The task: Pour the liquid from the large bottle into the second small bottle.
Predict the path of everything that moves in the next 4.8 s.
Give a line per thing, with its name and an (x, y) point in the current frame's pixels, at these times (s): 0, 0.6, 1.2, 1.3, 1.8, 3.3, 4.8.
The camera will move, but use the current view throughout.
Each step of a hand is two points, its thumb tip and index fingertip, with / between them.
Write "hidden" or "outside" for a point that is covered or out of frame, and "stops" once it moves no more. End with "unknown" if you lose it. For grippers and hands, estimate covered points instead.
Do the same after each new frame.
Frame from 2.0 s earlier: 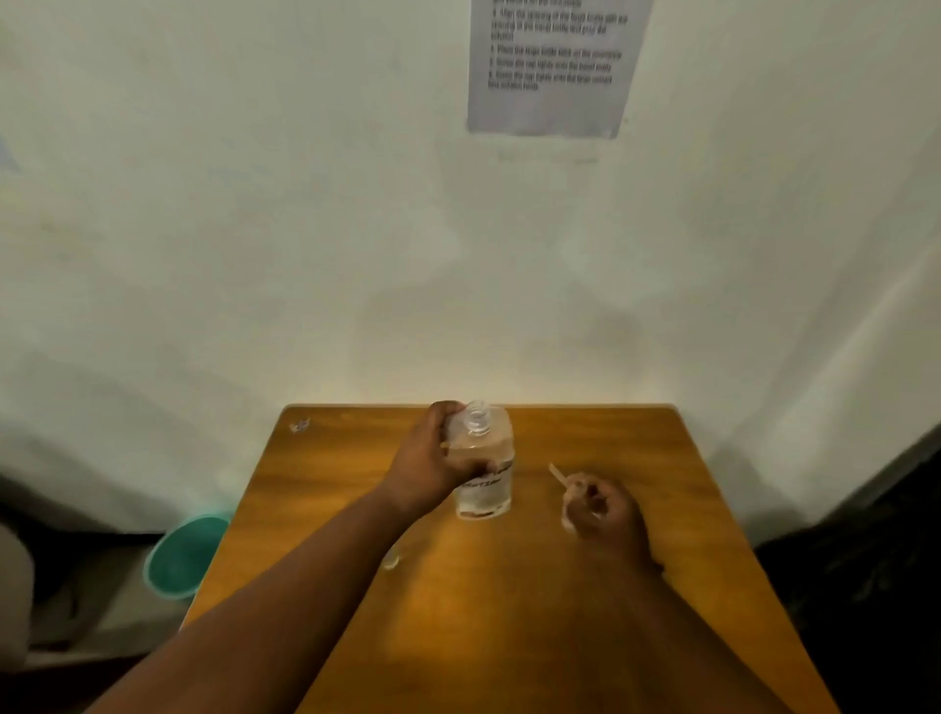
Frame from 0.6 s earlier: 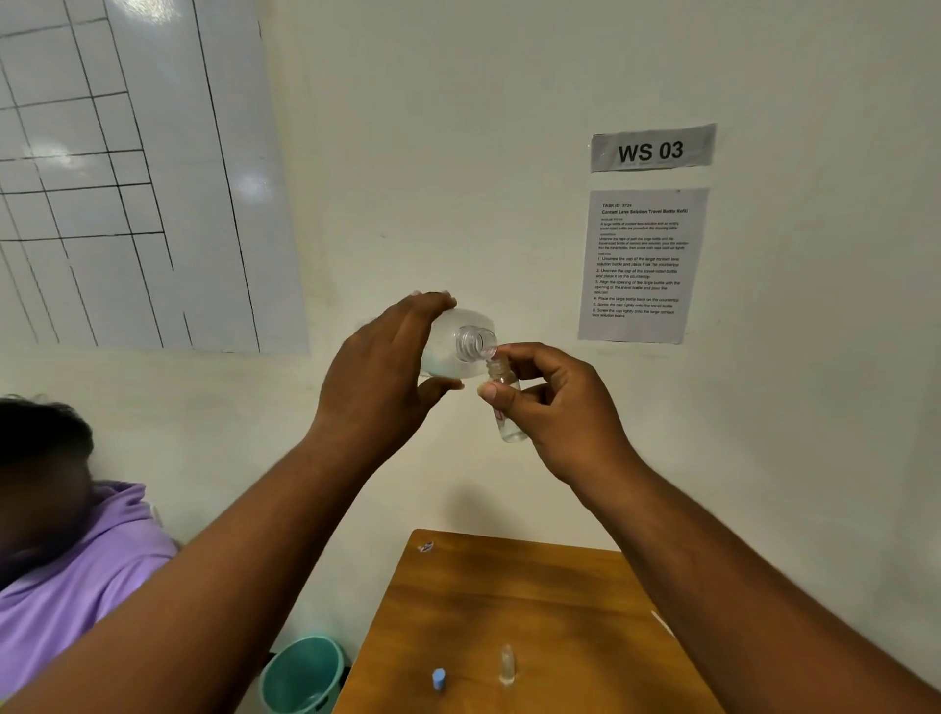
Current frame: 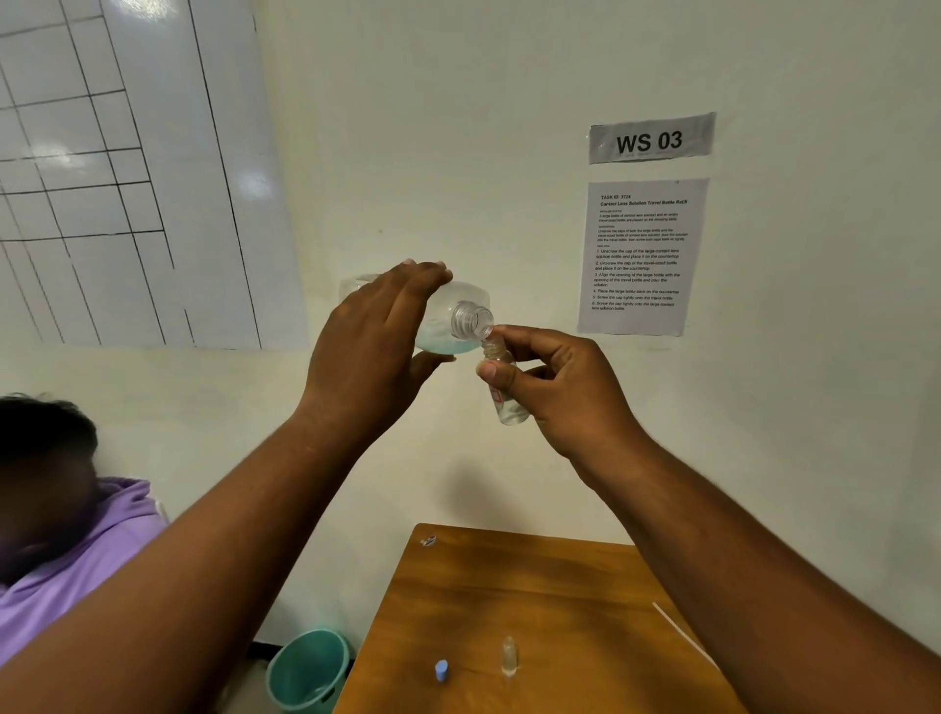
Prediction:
large clear labeled solution bottle: (434, 315) (425, 305) (424, 298) (422, 296) (422, 291) (417, 292) (591, 563)
small clear bottle with red-edged label: (504, 383) (495, 377) (492, 373) (491, 374) (488, 373) (478, 376) (680, 598)
left hand: (444, 357)/(434, 278) (431, 343)/(427, 267) (426, 332)/(426, 261) (426, 331)/(425, 260) (423, 324)/(424, 258) (422, 324)/(422, 256) (597, 569)/(581, 519)
right hand: (481, 362)/(489, 325) (474, 356)/(480, 322) (471, 351)/(477, 320) (471, 352)/(477, 321) (467, 350)/(473, 319) (460, 349)/(468, 321) (676, 598)/(677, 581)

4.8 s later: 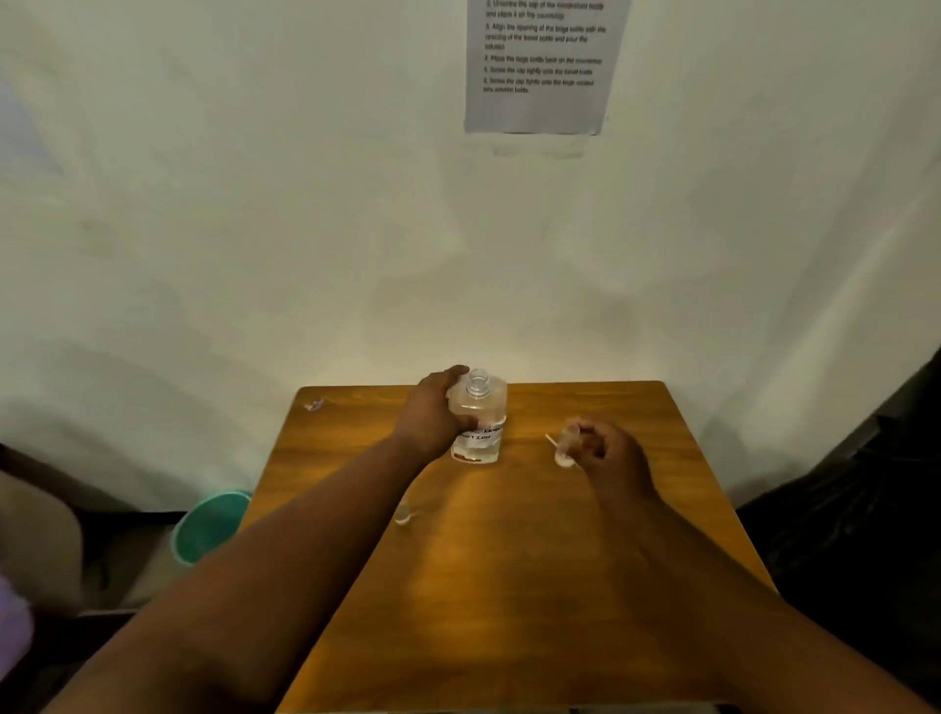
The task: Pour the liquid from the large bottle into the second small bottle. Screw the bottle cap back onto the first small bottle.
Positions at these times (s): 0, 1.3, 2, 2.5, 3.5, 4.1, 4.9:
large clear labeled solution bottle: (478, 420) (487, 440) stops
small clear bottle with bluish label: (403, 514) (403, 514) (403, 514) (403, 514) (388, 481) (180, 156) outside
small clear bottle with red-edged label: (568, 446) (554, 511) stops
small blue screw cap: hidden hidden (313, 596) (344, 537) (424, 439) (108, 14) hidden
left hand: (482, 428)/(466, 375) (439, 429)/(398, 403) (238, 597)/(235, 594) (300, 565)/(302, 555) (394, 493)/(391, 467) (163, 133)/(199, 117) outside
right hand: (564, 446)/(567, 428) (556, 508)/(599, 481) (287, 608)/(285, 572) (313, 545)/(320, 534) (407, 444)/(413, 436) (166, 56)/(170, 30) outside

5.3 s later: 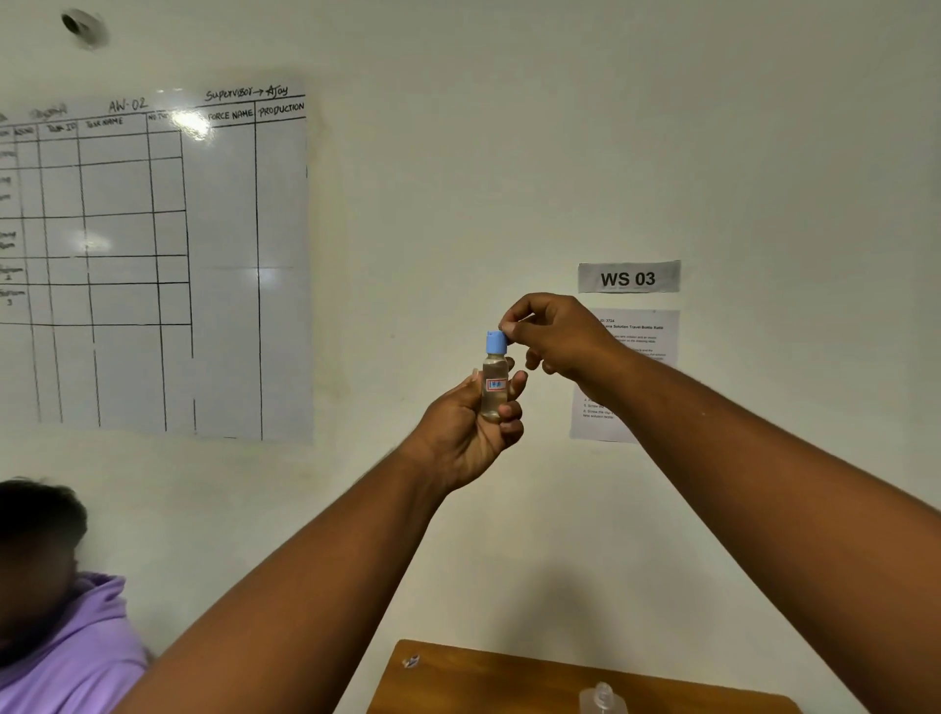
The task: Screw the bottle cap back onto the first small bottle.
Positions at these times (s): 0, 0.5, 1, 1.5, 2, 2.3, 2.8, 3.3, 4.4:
small clear bottle with bluish label: (494, 387) (492, 393) (490, 398) (488, 404) (503, 467) (511, 547) outside outside outside
small blue screw cap: (496, 342) (493, 351) (493, 357) (487, 365) (500, 436) (510, 523) outside outside outside
left hand: (484, 374)/(514, 367) (480, 379)/(509, 374) (480, 383)/(507, 380) (481, 391)/(505, 388) (500, 453)/(515, 454) (491, 550)/(494, 544) outside outside outside
right hand: (506, 323)/(504, 329) (498, 323)/(496, 320) (491, 331)/(491, 321) (491, 354)/(482, 354) (495, 428)/(494, 431) (508, 536)/(507, 531) outside outside outside

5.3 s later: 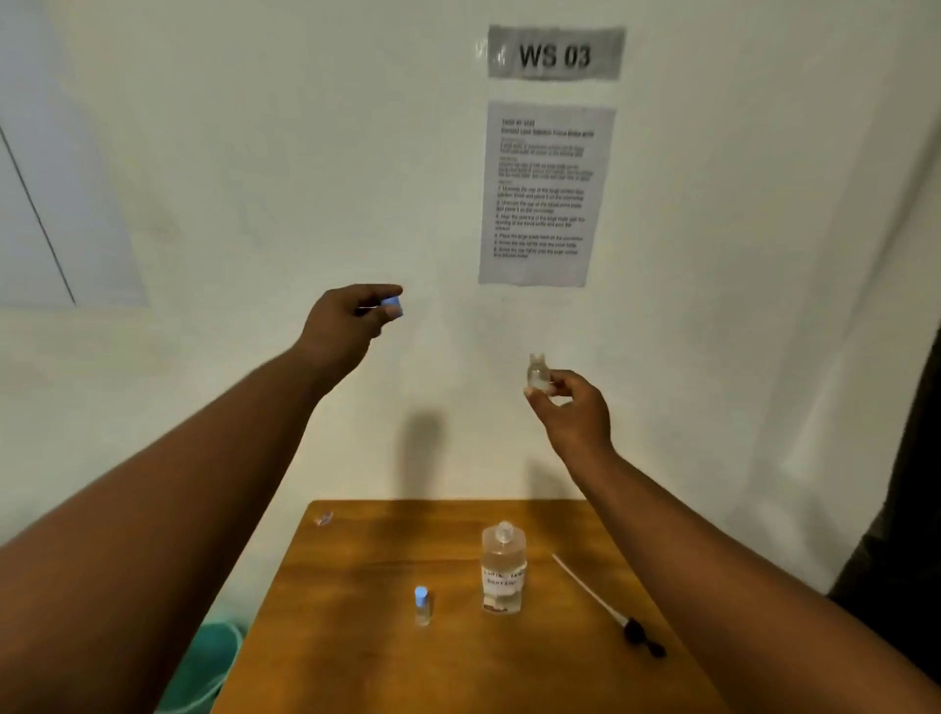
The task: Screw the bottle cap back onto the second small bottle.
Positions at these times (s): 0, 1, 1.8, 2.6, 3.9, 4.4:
small clear bottle with red-edged label: (540, 377) (463, 158) (469, 154) (410, 211) (401, 231) (405, 230)
small blue screw cap: (391, 306) outside outside (395, 116) (380, 150) (384, 148)
left hand: (397, 302)/(402, 284) (445, 66)/(456, 61) (432, 142)/(430, 119) (392, 251)/(408, 246) (384, 268)/(397, 260) (392, 271)/(404, 263)
right hand: (526, 380)/(537, 371) (453, 153)/(465, 144) (461, 140)/(460, 145) (403, 169)/(422, 153) (396, 134)/(401, 117) (397, 154)/(385, 132)

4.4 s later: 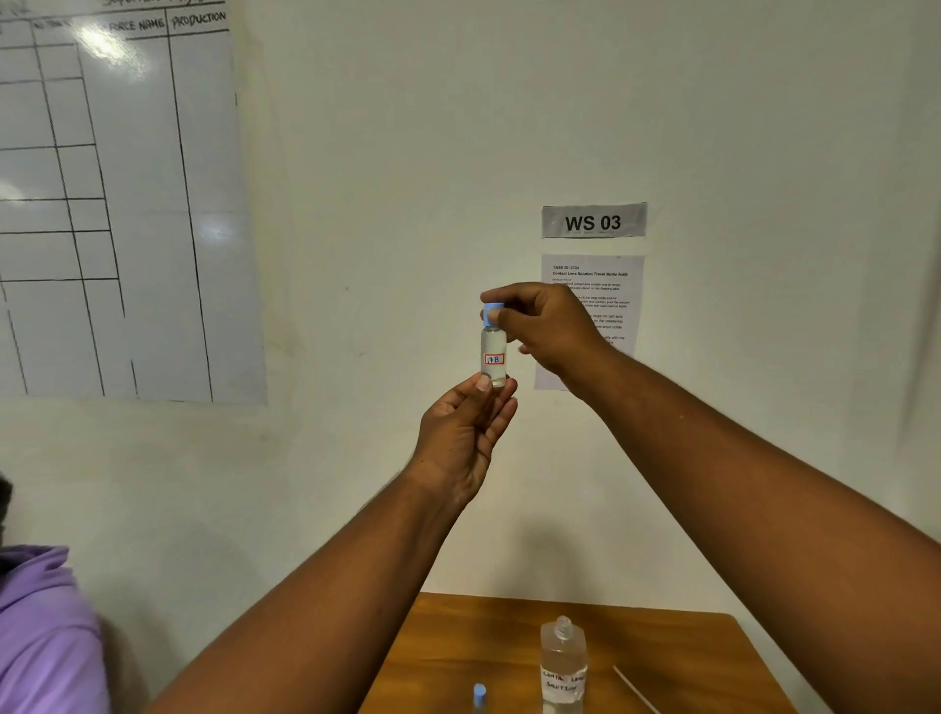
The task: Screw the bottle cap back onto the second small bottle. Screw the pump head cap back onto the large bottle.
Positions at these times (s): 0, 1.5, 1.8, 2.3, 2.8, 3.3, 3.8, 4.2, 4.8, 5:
large clear labeled solution bottle: (563, 668) (563, 668) (563, 668) (563, 668) (572, 649) (531, 562) (468, 493) (480, 520) (493, 536) (491, 550)
small clear bottle with red-edged label: (494, 355) outside outside stops
small blue screw cap: (493, 314) (412, 704) outside stops
black pump head with white tube: (637, 692) (637, 692) (637, 692) (637, 692) outside (638, 490) (581, 423) (542, 400) (518, 425) (521, 439)
left hand: (484, 383)/(492, 376) outside/(418, 713) outside (552, 652)/(527, 601) (578, 675)/(554, 626) (534, 567)/(511, 531) (478, 493)/(454, 447) (498, 519)/(483, 462) (506, 489)/(499, 447) (507, 499)/(502, 456)
right hand: (494, 310)/(485, 296) (509, 619)/(507, 614) (525, 644)/(523, 638) (646, 670)/(649, 661) outside (634, 495)/(638, 487) (573, 430)/(581, 424) (529, 412)/(529, 388) (477, 433)/(516, 427) (504, 457)/(528, 447)

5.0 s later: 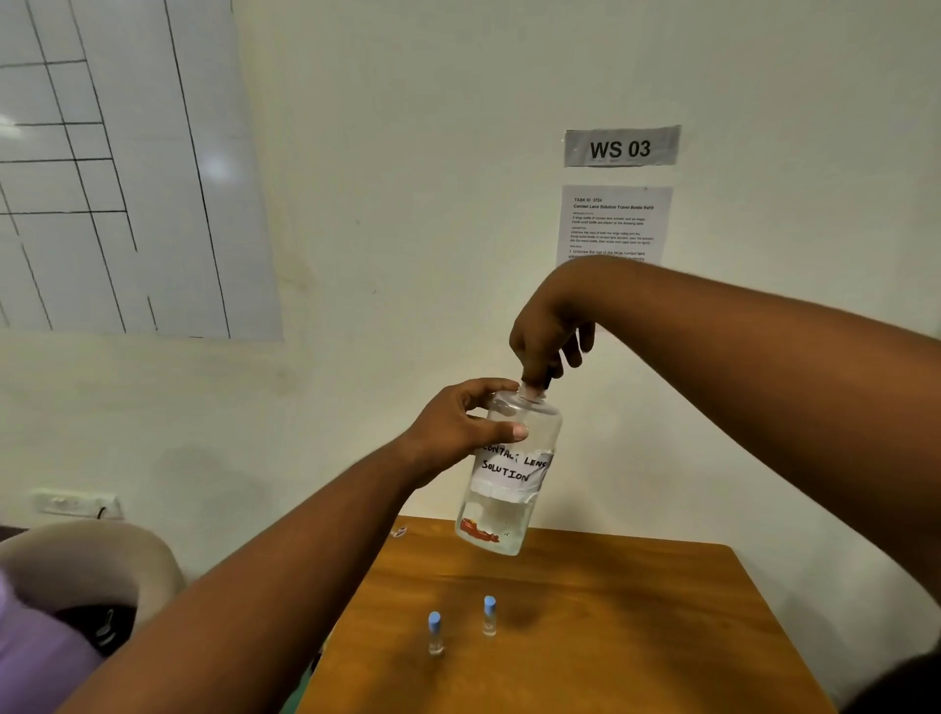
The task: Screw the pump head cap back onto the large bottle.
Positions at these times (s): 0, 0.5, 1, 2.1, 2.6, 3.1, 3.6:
large clear labeled solution bottle: (509, 471) (510, 437) (501, 412) (484, 422) (498, 414) (544, 487) (551, 596)
black pump head with white tube: (537, 374) (502, 324) (492, 271) (486, 302) (494, 307) (545, 416) (559, 511)
left hand: (523, 428)/(518, 388) (511, 385)/(498, 362) (517, 347)/(523, 330) (505, 367)/(508, 352) (512, 371)/(503, 353) (546, 480)/(539, 443) (554, 588)/(546, 548)
right hand: (521, 389)/(544, 380) (496, 250)/(497, 284) (484, 293)/(487, 285) (473, 321)/(476, 314) (486, 317)/(477, 315) (532, 441)/(529, 426) (545, 552)/(553, 538)

